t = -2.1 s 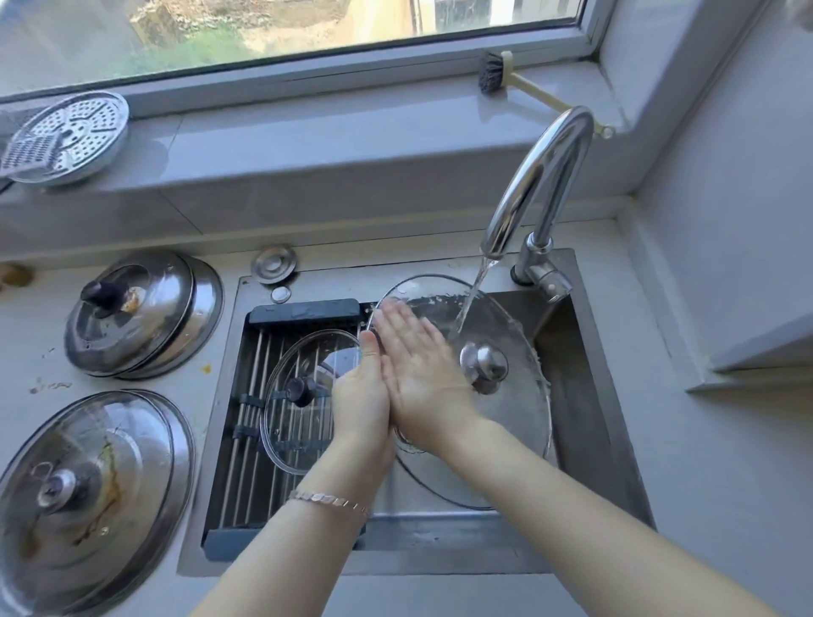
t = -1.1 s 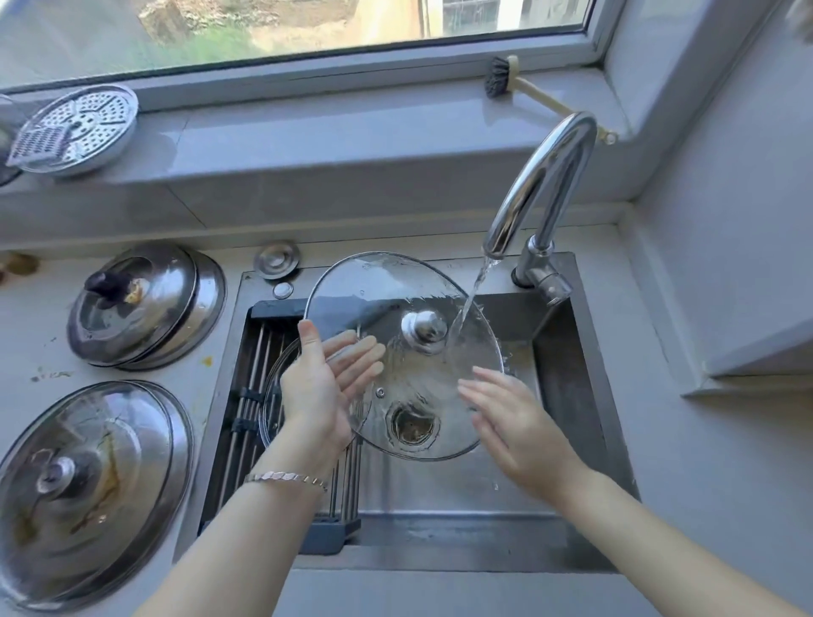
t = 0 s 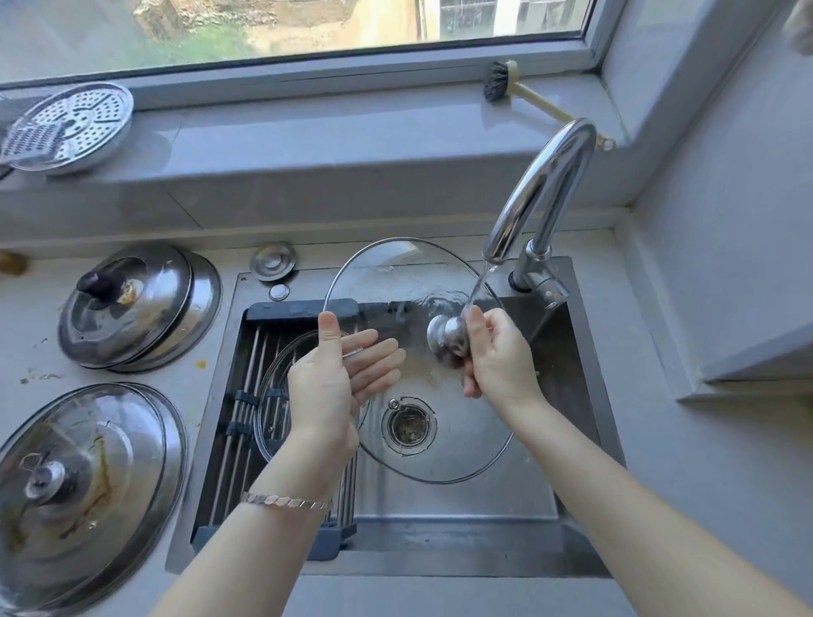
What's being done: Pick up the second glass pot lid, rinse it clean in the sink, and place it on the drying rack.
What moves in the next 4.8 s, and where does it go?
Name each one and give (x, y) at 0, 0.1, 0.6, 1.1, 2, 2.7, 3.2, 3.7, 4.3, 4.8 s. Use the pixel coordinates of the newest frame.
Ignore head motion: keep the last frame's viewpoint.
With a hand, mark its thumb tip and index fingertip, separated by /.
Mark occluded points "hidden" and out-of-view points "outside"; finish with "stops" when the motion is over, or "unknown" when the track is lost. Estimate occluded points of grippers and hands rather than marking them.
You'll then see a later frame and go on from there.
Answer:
glass pot lid with shiny steel knob: (426, 360) (426, 364) (427, 391) (503, 405) (415, 423) (532, 425) (455, 420) (441, 360) (507, 399) (427, 400)
left hand: (330, 309)/(380, 335) (331, 315)/(381, 339) (324, 333)/(377, 358) (381, 390)/(417, 414) (330, 356)/(339, 383) (405, 407)/(403, 436) (357, 366)/(378, 366) (322, 339)/(348, 347) (416, 337)/(428, 359) (367, 318)/(376, 343)
right hand: (464, 302)/(469, 336) (446, 303)/(466, 335) (521, 358)/(509, 374) (572, 323)/(571, 351) (464, 389)/(486, 378) (545, 369)/(537, 368) (523, 425)/(526, 410) (540, 333)/(539, 345) (604, 402)/(605, 411) (535, 317)/(547, 318)

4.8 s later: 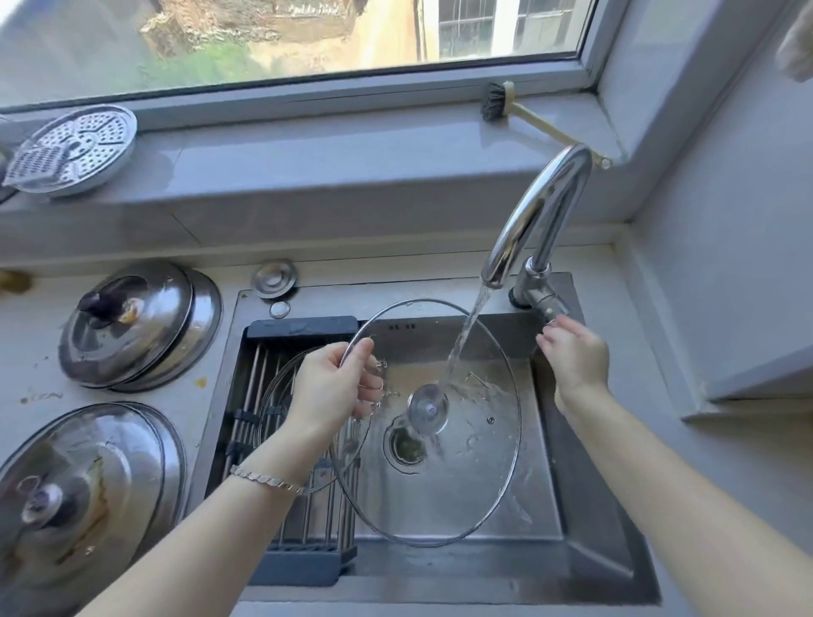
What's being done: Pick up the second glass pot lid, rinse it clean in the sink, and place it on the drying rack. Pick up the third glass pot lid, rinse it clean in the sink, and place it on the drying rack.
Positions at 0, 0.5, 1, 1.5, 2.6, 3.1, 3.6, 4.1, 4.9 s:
glass pot lid with shiny steel knob: (427, 422) (440, 437) (475, 416) (521, 454) (302, 454) (310, 452) stops
large dark-rimmed glass pot lid: (66, 509) (66, 509) (66, 509) (66, 509) (66, 509) (66, 509) (66, 509) (67, 518) (202, 452)
left hand: (366, 340)/(375, 366) (382, 372)/(384, 388) (422, 351)/(447, 372) (373, 460)/(388, 470) (184, 529)/(194, 533) (187, 522)/(200, 515) (25, 496)/(32, 478) (22, 485)/(22, 495) (149, 422)/(129, 456)
right hand: (535, 337)/(547, 337) (451, 418)/(452, 400) (503, 407)/(496, 396) (514, 398)/(502, 391) (348, 428)/(347, 421) (359, 446)/(385, 418) (296, 452)/(296, 448) (301, 466)/(298, 465) (258, 411)/(267, 410)

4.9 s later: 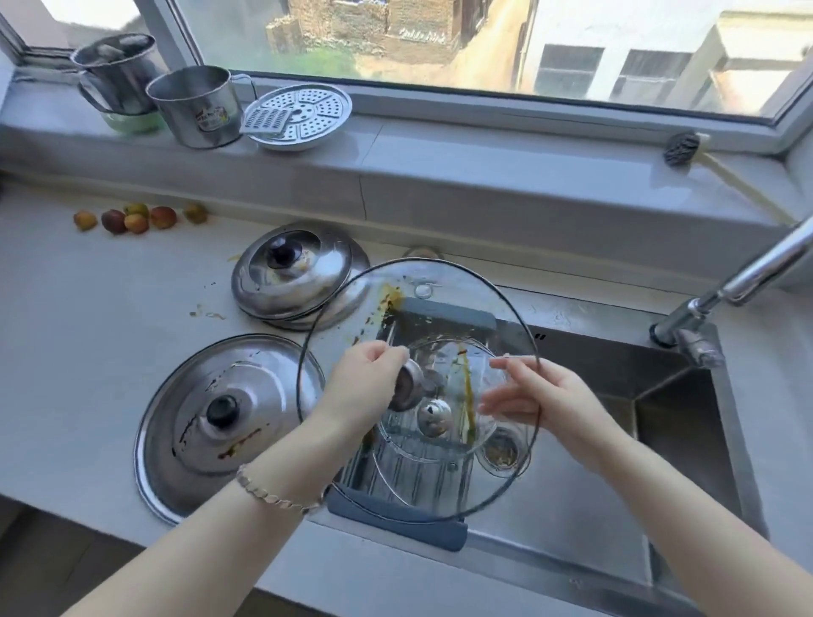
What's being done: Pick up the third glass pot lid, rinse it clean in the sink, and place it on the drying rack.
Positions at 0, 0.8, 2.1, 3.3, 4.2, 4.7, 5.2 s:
large dark-rimmed glass pot lid: (419, 389) (752, 495) (615, 418) (671, 429) (682, 443) (619, 424) (607, 369)
chrome faucet handle: (703, 351) hidden (718, 345) (750, 350) stops
left hand: (402, 349)/(394, 371) (698, 457)/(648, 418) (570, 375)/(579, 396) (593, 346)/(612, 399) (589, 363)/(623, 419) (572, 360)/(583, 404) (557, 320)/(573, 361)
right hand: (504, 363)/(489, 367) (786, 423)/(793, 445) (695, 348)/(687, 366) (605, 398)/(596, 345) (607, 400)/(595, 338) (656, 444)/(644, 394) (634, 386)/(655, 353)

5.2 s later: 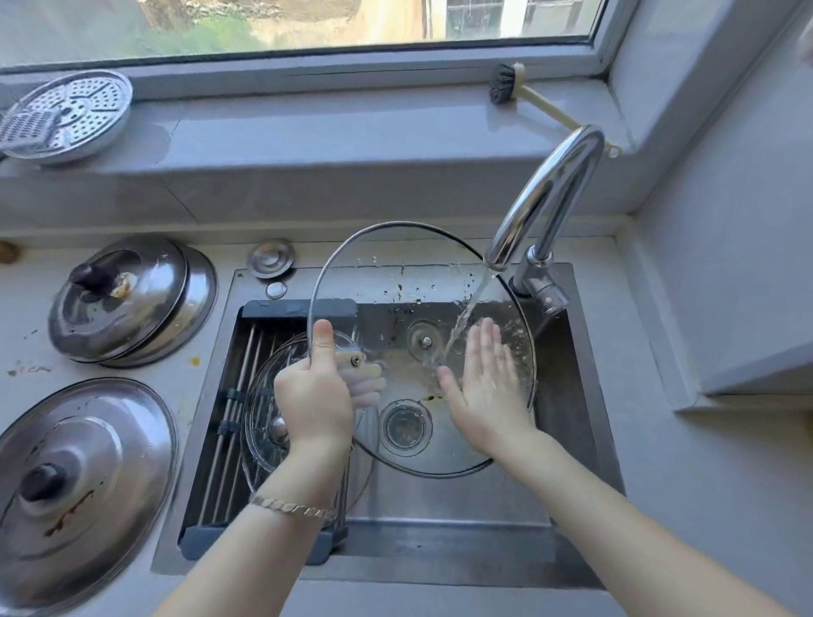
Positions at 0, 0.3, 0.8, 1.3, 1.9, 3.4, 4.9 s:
large dark-rimmed glass pot lid: (422, 349) (408, 321) (424, 332) (497, 393) (479, 371) (474, 411) (446, 389)
left hand: (326, 318)/(363, 356) (307, 311)/(352, 341) (333, 323)/(370, 356) (368, 358)/(411, 392) (359, 342)/(399, 375) (524, 455)/(508, 413) (381, 339)/(416, 366)
right hand: (443, 364)/(476, 318) (432, 417)/(437, 349) (459, 350)/(498, 306) (377, 389)/(374, 318) (375, 397)/(377, 328) (519, 366)/(506, 371) (472, 290)/(495, 292)

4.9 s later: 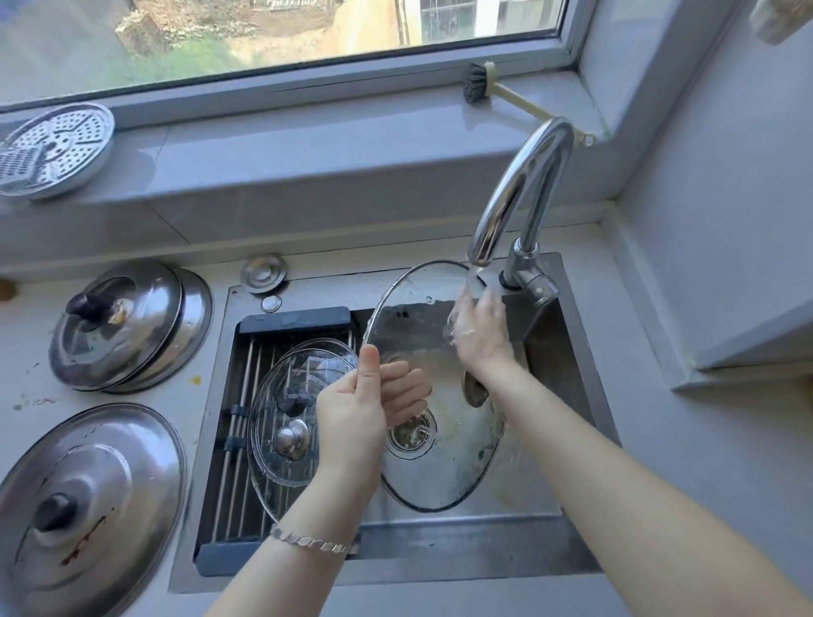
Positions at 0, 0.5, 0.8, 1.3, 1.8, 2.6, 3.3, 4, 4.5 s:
large dark-rimmed glass pot lid: (442, 385) (449, 367) (428, 355) (402, 351) (409, 342) (433, 379) (431, 394) (507, 418) (470, 348)
left hand: (373, 342)/(410, 365) (374, 327)/(415, 353) (335, 333)/(380, 343) (299, 338)/(351, 345) (300, 341)/(356, 348) (328, 357)/(377, 376) (336, 355)/(380, 376) (394, 430)/(414, 442) (345, 350)/(362, 376)
right hand: (461, 286)/(484, 287) (409, 282)/(443, 250) (385, 408)/(373, 360) (409, 420)/(395, 364) (461, 326)/(504, 308) (484, 309)/(499, 288) (518, 369)/(540, 342) (561, 331)/(564, 351) (585, 329)/(567, 335)

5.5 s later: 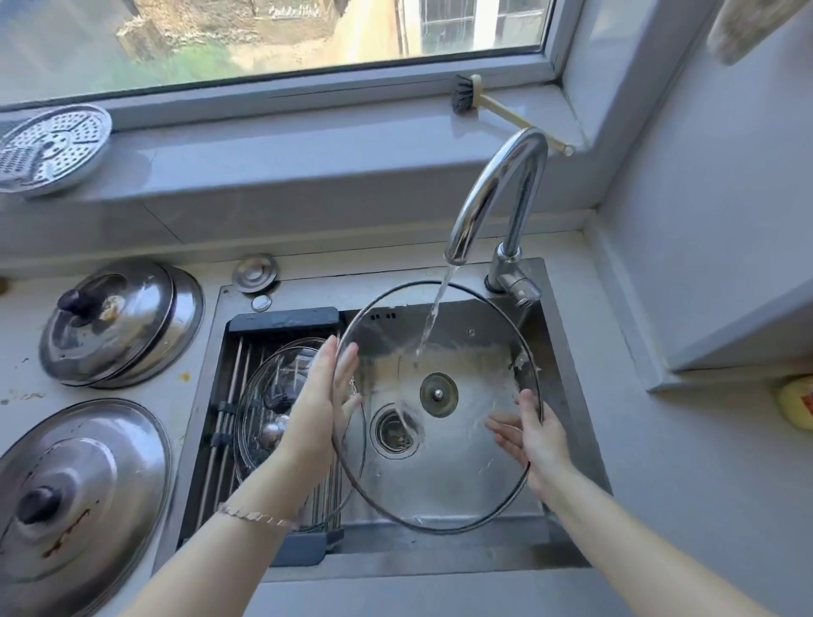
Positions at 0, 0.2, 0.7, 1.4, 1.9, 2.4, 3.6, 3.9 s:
large dark-rimmed glass pot lid: (437, 406) (441, 379) (483, 414) (416, 382) (416, 342) (465, 393) (274, 426) (268, 408)
left hand: (332, 338)/(340, 327) (303, 352)/(348, 349) (379, 409)/(401, 421) (358, 357)/(365, 353) (411, 319)/(406, 339) (419, 409)/(415, 419) (257, 425)/(210, 422) (251, 401)/(225, 400)
right hand: (520, 388)/(508, 398) (550, 333)/(532, 347) (531, 356)/(546, 365) (471, 313)/(482, 297) (439, 385)/(424, 368) (465, 350)/(464, 331) (292, 386)/(308, 364) (304, 380)/(309, 369)

